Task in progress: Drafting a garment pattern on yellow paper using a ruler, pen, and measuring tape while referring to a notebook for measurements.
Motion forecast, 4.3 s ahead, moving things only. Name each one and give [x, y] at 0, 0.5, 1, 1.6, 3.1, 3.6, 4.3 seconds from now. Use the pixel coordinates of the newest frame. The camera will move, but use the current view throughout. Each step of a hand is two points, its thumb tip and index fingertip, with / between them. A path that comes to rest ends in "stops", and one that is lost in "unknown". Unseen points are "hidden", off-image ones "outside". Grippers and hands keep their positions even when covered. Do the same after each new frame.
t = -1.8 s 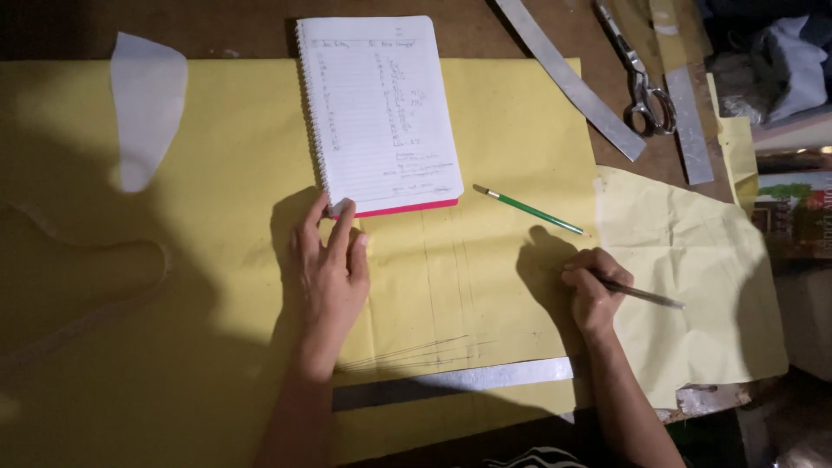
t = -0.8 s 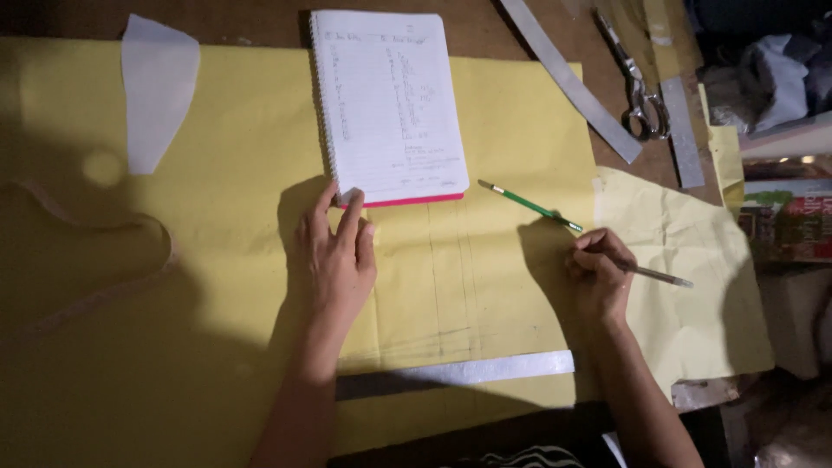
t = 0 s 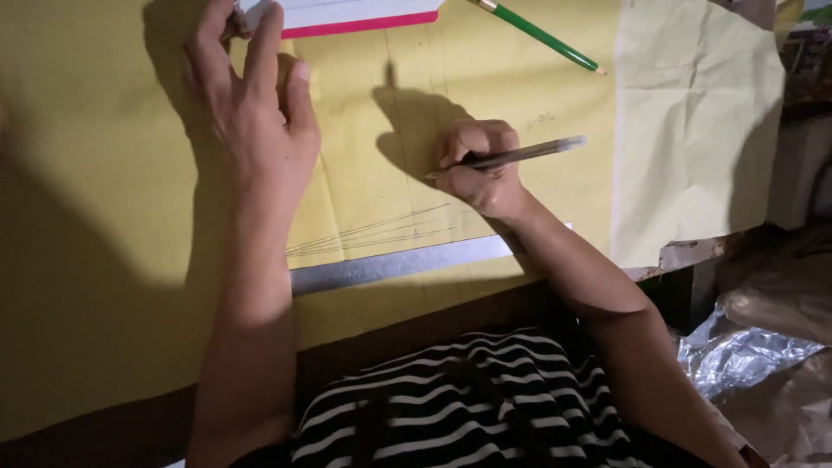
ballpoint pen: [507, 157] [497, 168] [498, 168] [500, 160] [391, 144] [382, 150] [393, 146]
left hand: [298, 67]/[281, 17] [303, 70]/[280, 16] [305, 67]/[285, 17] [299, 60]/[280, 12] [296, 97]/[262, 13] [301, 98]/[264, 15] [291, 100]/[265, 14]
right hand: [433, 177]/[459, 172] [432, 180]/[458, 184] [439, 173]/[458, 178] [442, 165]/[457, 166] [311, 167]/[329, 160] [319, 162]/[338, 171] [331, 156]/[343, 163]

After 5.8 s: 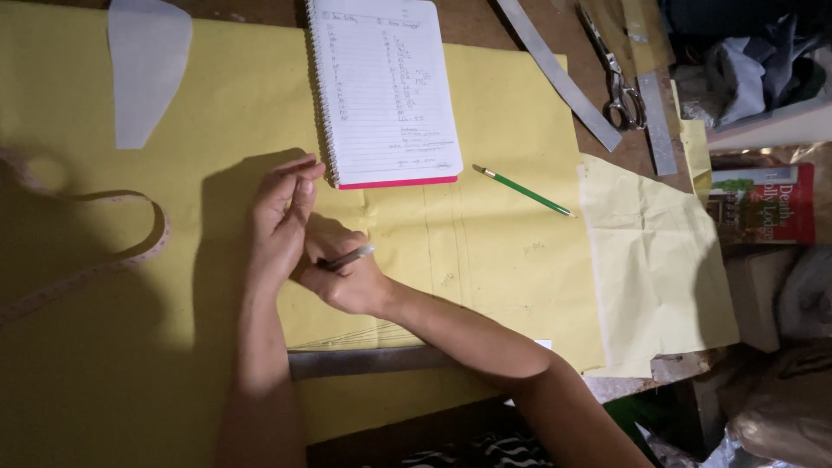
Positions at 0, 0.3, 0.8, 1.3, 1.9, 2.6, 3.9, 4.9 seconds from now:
ballpoint pen: [343, 260] [344, 248] [460, 271] [546, 205] [537, 182] [537, 187] [514, 375] [569, 364]
straight steel ruler: [410, 358] [410, 358] [410, 358] [410, 358] [410, 358] [410, 358] [420, 356] [466, 344]
green pencil: [524, 190] [524, 190] [524, 190] [531, 169] [525, 146] [523, 150] hidden hidden
spiral notebook: [385, 90] [385, 90] [385, 90] [380, 85] [359, 62] [329, 118] stops
left hand: [309, 183]/[324, 168] [310, 180]/[326, 167] [350, 206]/[354, 176] [362, 212]/[367, 190] [358, 199]/[345, 163] [377, 211]/[352, 173] [365, 195]/[360, 163] [392, 369]/[384, 370]
right hand: [295, 264]/[315, 275] [304, 256]/[318, 264] [416, 255]/[398, 238] [544, 183]/[535, 169] [541, 160]/[529, 146] [543, 173]/[532, 155] [492, 368]/[496, 343] [543, 339]/[543, 325]

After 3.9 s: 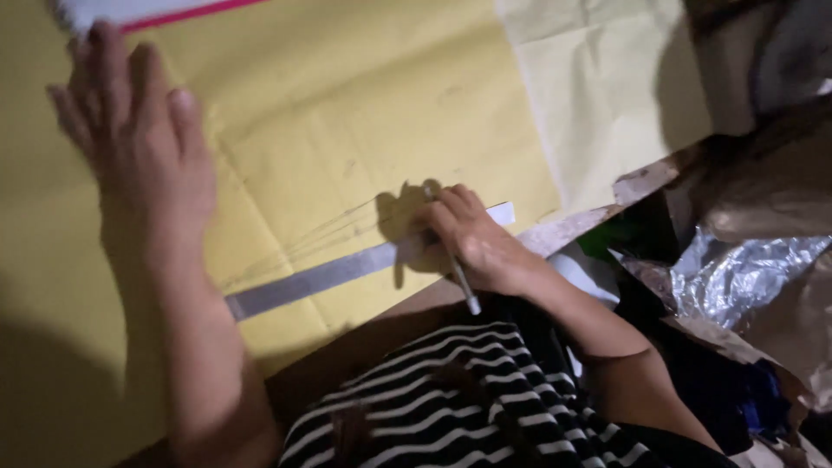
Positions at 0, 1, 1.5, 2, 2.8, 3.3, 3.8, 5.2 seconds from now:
ballpoint pen: [452, 254] [504, 225] [602, 179] [622, 165] [603, 178] [620, 160] [617, 131] [569, 97]
straight steel ruler: [358, 264] [401, 236] [516, 163] [544, 148] [550, 144] [561, 140] [554, 146] [544, 147]
left hand: [181, 97]/[156, 53] [311, 292]/[303, 296] [451, 225]/[450, 206] [486, 204]/[492, 183] [499, 183]/[501, 172] [493, 183]/[492, 176] [487, 185]/[486, 179] [471, 187]/[481, 175]
right hand: [429, 254]/[423, 227] [469, 207]/[467, 191] [592, 146]/[589, 134] [620, 130]/[625, 120] [610, 145]/[608, 128] [613, 128]/[617, 122] [562, 131]/[567, 112] [530, 129]/[523, 116]

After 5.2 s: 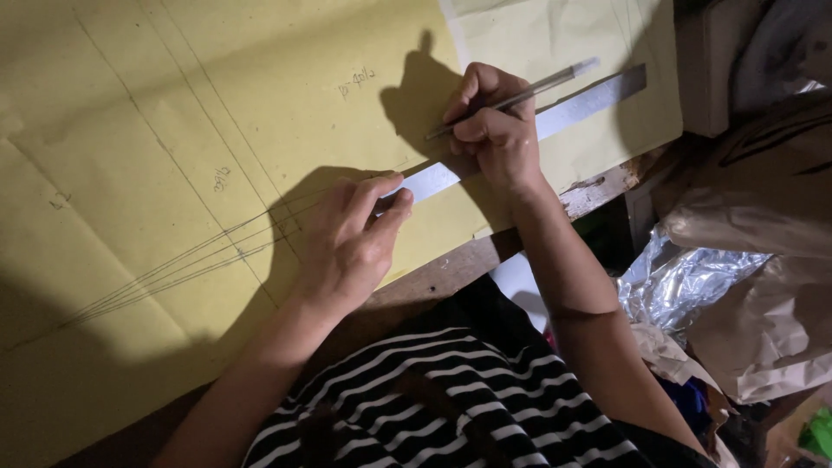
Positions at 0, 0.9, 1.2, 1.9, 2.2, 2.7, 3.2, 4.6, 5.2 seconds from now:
ballpoint pen: [514, 99] [498, 117] [490, 127] [505, 112] [502, 102] [501, 107] [498, 122] [507, 143] [512, 129]
straight steel ruler: [491, 147] [524, 133] [524, 136] [480, 202] [401, 237] [361, 243] [316, 218] stops
left hand: [395, 199]/[405, 188] [401, 204]/[406, 198] [403, 204]/[407, 200] [377, 276]/[392, 270] [294, 311]/[308, 304] [382, 315]/[370, 267] [393, 272]/[344, 214] [390, 247]/[359, 201] [393, 247]/[367, 196]
right hand: [466, 135]/[459, 118] [447, 149]/[437, 140] [441, 154]/[432, 145] [452, 141]/[448, 133] [448, 139]/[445, 131] [450, 144]/[445, 134] [453, 150]/[451, 145] [452, 160]/[452, 151] [462, 156]/[460, 145]

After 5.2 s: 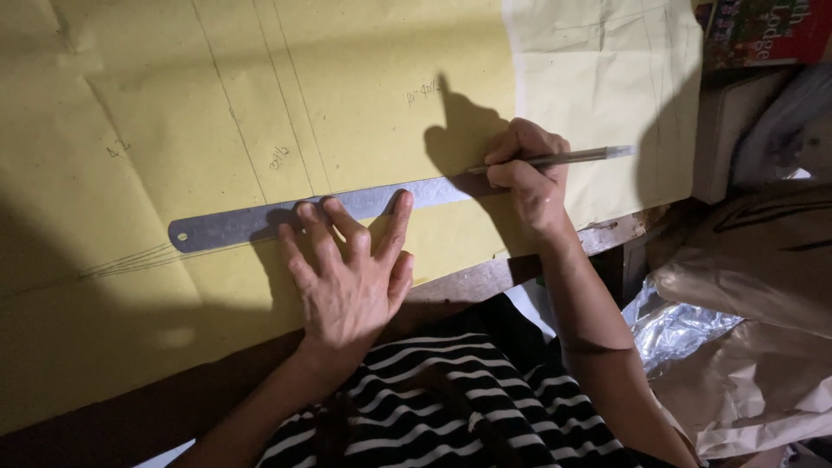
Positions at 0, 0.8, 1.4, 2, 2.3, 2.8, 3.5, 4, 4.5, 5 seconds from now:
ballpoint pen: [551, 160] [550, 159] [548, 160] [555, 164] [543, 172] [535, 176] [368, 177] [533, 156] [570, 155] [542, 163]
straight steel ruler: [348, 208] [349, 206] [348, 206] [358, 204] [358, 203] [359, 202] [365, 200] [347, 206] [363, 232] [362, 227]
left hand: [415, 252]/[405, 198] [412, 250]/[407, 195] [412, 249]/[404, 196] [404, 248]/[399, 195] [404, 248]/[403, 194] [405, 249]/[403, 194] [404, 249]/[387, 201] [403, 252]/[407, 193] [411, 271]/[412, 224] [418, 272]/[403, 222]
right hand: [499, 176]/[498, 166] [497, 176]/[495, 166] [496, 177]/[495, 168] [496, 174]/[493, 159] [487, 179]/[486, 165] [482, 180]/[485, 174] [325, 196]/[336, 200] [487, 175]/[482, 168] [508, 164]/[502, 141] [492, 178]/[490, 167]

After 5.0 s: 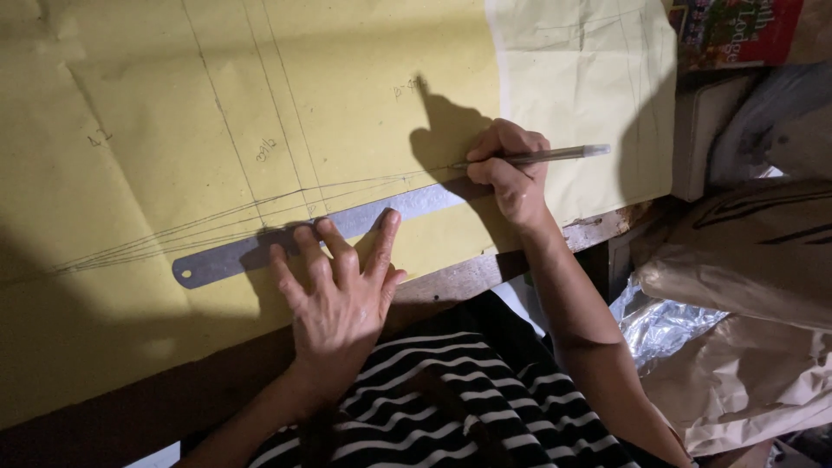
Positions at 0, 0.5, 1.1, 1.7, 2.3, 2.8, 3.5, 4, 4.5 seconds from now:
ballpoint pen: [526, 159] [540, 151] [537, 147] [540, 147] [523, 152] [406, 178] [497, 137] [495, 140] [453, 245]
right hand: [478, 174]/[476, 163] [477, 166]/[474, 154] [479, 163]/[477, 152] [480, 163]/[478, 152] [475, 164]/[474, 153] [361, 200]/[362, 198] [443, 166]/[446, 164] [447, 165]/[447, 167] [410, 217]/[385, 191]

